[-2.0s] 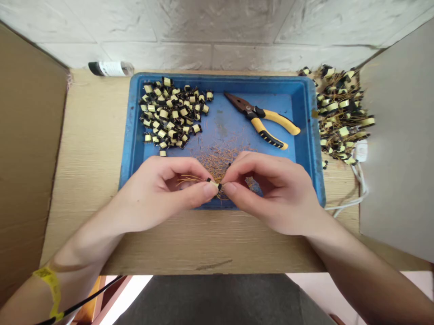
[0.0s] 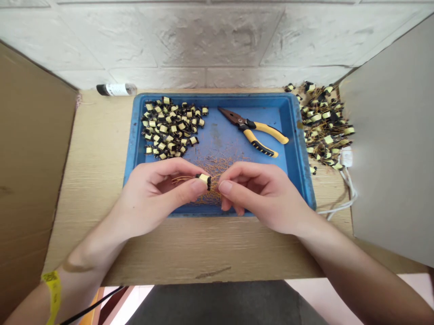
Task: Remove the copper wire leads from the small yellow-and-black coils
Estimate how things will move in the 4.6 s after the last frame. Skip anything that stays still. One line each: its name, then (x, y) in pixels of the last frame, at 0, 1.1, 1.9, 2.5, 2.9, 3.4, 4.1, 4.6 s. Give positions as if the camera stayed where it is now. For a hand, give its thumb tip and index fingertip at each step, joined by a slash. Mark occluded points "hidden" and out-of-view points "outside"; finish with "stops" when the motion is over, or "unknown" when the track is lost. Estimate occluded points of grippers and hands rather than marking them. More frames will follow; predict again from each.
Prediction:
left hand: (206, 182)/(207, 182) (210, 183)/(206, 191) (213, 188)/(211, 194) (207, 183)/(205, 187) (209, 184)/(210, 186) (208, 180)/(208, 184) (209, 179)/(205, 185) (207, 177)/(204, 184)
right hand: (207, 195)/(217, 195) (214, 185)/(216, 190) (212, 193)/(220, 197) (217, 181)/(221, 198) (216, 177)/(221, 199) (215, 177)/(216, 192) (215, 180)/(214, 185) (218, 178)/(222, 184)

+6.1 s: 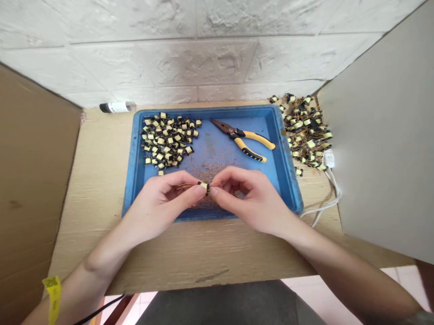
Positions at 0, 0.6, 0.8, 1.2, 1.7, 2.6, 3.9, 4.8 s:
right hand: (208, 190)/(209, 195) (209, 192)/(211, 200) (208, 190)/(209, 195) (205, 191)/(211, 199) (208, 191)/(210, 194) (210, 195)/(214, 199) (208, 188)/(215, 195) (203, 202)/(212, 203)

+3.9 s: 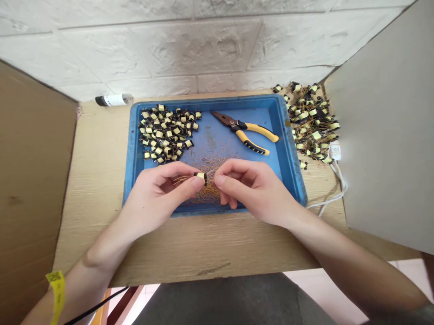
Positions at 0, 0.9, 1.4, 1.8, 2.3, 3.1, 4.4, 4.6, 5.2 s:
small yellow-and-black coil with copper leads: (201, 177) (203, 181) (204, 182) (204, 182) (205, 184) (204, 181) (207, 188) (208, 188) (204, 187)
left hand: (205, 180)/(205, 182) (208, 183)/(207, 186) (208, 185)/(208, 190) (209, 186)/(208, 189) (208, 187)/(206, 193) (208, 186)/(205, 192) (209, 190)/(209, 196) (210, 190)/(208, 196) (206, 188)/(203, 196)
right hand: (209, 181)/(216, 189) (204, 196)/(213, 197) (205, 198)/(215, 195) (210, 198)/(216, 195) (207, 195)/(213, 196) (209, 182)/(211, 191) (211, 194)/(218, 200) (212, 194)/(219, 200) (207, 192)/(212, 196)

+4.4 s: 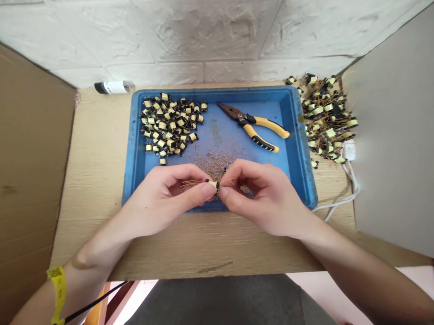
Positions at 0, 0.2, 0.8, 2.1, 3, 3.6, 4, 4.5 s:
small yellow-and-black coil with copper leads: (213, 185) (214, 185) (210, 185) (201, 184) (207, 189) (211, 195) (211, 194) (211, 187)
left hand: (216, 187)/(215, 193) (216, 187)/(213, 194) (212, 185)/(209, 194) (206, 187)/(200, 191) (212, 192)/(202, 195) (215, 198)/(204, 204) (216, 196)/(206, 202) (213, 192)/(220, 188)
right hand: (218, 192)/(225, 199) (218, 192)/(226, 198) (214, 189)/(219, 194) (224, 181)/(226, 176) (222, 187)/(222, 198) (220, 190)/(217, 198) (223, 190)/(219, 194) (218, 191)/(219, 203)

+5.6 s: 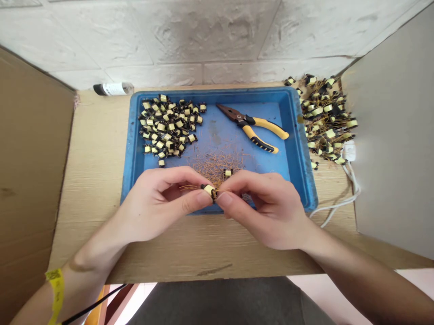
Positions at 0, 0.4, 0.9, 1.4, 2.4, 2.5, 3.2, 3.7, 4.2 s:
small yellow-and-black coil with copper leads: (210, 191) (209, 191) (210, 190) (210, 189) (210, 189) (209, 189) (209, 198) (206, 183) (202, 156)
left hand: (213, 195)/(213, 197) (215, 194)/(213, 196) (214, 194)/(214, 194) (213, 195)/(213, 196) (212, 193)/(209, 198) (211, 191)/(209, 197) (213, 202)/(208, 208) (218, 189)/(208, 189) (217, 163)/(208, 177)
right hand: (213, 196)/(216, 209) (214, 196)/(216, 208) (214, 196)/(214, 207) (213, 196)/(214, 208) (217, 187)/(220, 202) (225, 177)/(228, 188) (214, 197)/(207, 201) (214, 184)/(209, 190) (214, 176)/(210, 156)

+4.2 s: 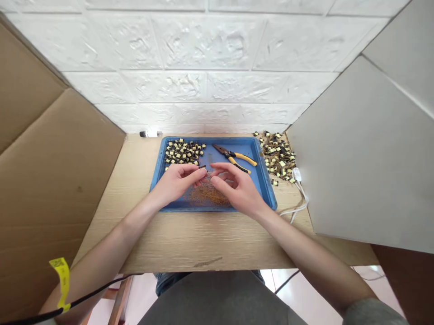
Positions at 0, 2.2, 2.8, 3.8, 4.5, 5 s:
small yellow-and-black coil with copper leads: (203, 169) (205, 189) (207, 187) (203, 180) stops
left hand: (211, 172)/(206, 183) (207, 189)/(203, 199) (207, 189)/(204, 197) (205, 183)/(200, 192) (202, 182)/(196, 193) (201, 178)/(201, 189)

